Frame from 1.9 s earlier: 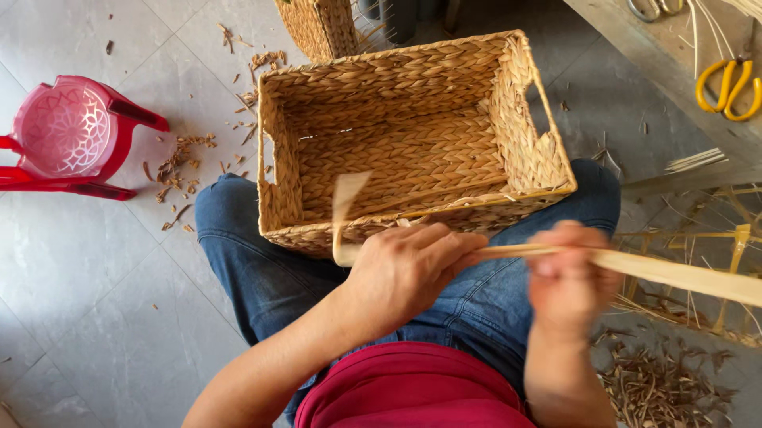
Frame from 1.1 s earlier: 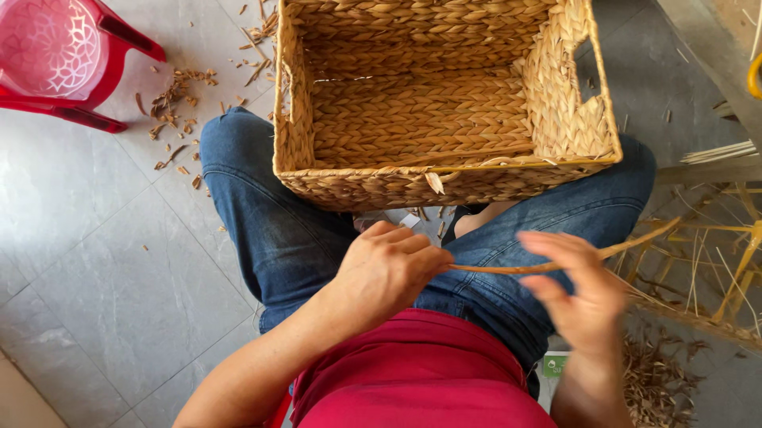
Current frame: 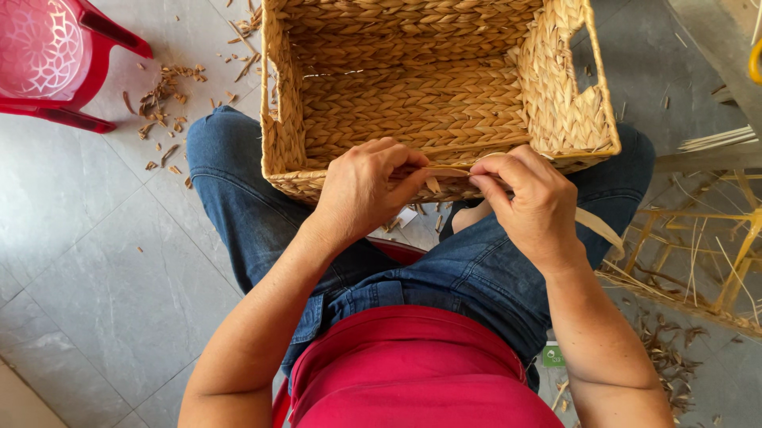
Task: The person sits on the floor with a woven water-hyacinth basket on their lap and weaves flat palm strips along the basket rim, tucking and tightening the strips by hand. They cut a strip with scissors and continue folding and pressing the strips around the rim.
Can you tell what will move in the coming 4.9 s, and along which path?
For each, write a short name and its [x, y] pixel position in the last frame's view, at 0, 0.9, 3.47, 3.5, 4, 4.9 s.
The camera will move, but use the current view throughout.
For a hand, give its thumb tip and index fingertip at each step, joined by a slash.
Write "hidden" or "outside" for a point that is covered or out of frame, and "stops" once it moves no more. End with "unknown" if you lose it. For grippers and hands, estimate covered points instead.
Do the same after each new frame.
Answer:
flat palm strip: [512, 181] [513, 197] [518, 20] [517, 20] [466, 24] [449, 26]
left hand: [423, 174]/[421, 166] [425, 174]/[417, 164] [427, 163]/[420, 157] [427, 163]/[416, 156] [426, 160]/[419, 160] [425, 178]/[413, 153]
right hand: [474, 176]/[478, 168] [425, 169]/[436, 152] unknown

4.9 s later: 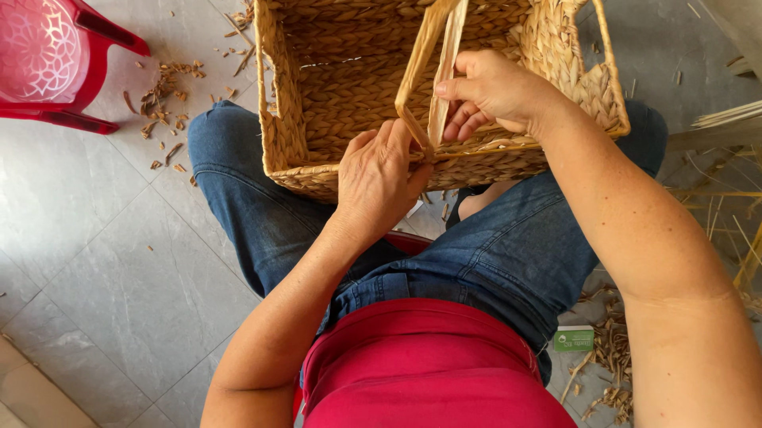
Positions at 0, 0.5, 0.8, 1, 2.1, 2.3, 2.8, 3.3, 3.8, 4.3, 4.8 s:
flat palm strip: [448, 7] [412, 9] [406, 33] [410, 43] [599, 244] [615, 183] [544, 43] [555, 28] [543, 29] [530, 20] [539, 16]
left hand: [427, 166]/[414, 141] [427, 150]/[419, 146] [426, 148]/[419, 151] [426, 148]/[418, 149] [431, 166]/[429, 152] [430, 162]/[430, 152] [436, 157]/[434, 154] [436, 153]/[429, 152] [439, 166]/[424, 147] [429, 174]/[428, 138] [429, 164]/[422, 144]
right hand: [440, 86]/[435, 91] [432, 105]/[432, 113] [457, 142]/[458, 125] [435, 171]/[439, 160] outside unknown

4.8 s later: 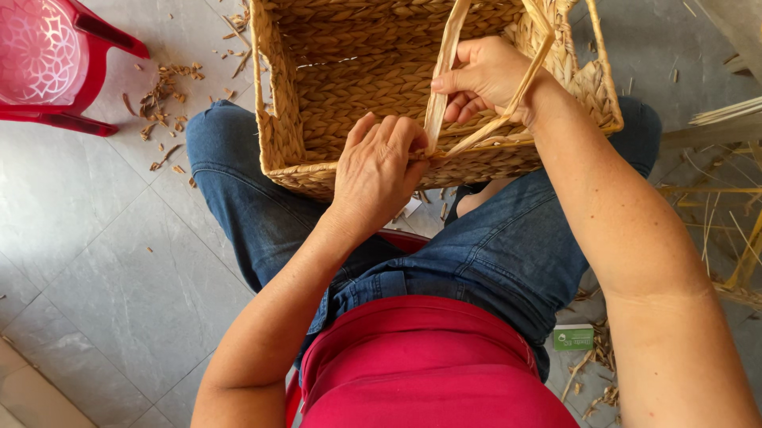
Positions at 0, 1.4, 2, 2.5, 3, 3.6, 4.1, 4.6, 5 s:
flat palm strip: [532, 14] [518, 212] [566, 199] [616, 149] [551, 48] [556, 24] [526, 25] [512, 22] [546, 23]
left hand: [425, 163]/[417, 142] [433, 138]/[420, 99] [432, 139]/[420, 110] [434, 162]/[436, 149] [446, 151]/[440, 148] [445, 158]/[439, 151] [443, 161]/[434, 150] [442, 159]/[431, 144] [444, 160]/[437, 145]
right hand: [429, 80]/[430, 83] [580, 262]/[609, 240] [634, 217]/[595, 200] outside/[731, 120] unknown

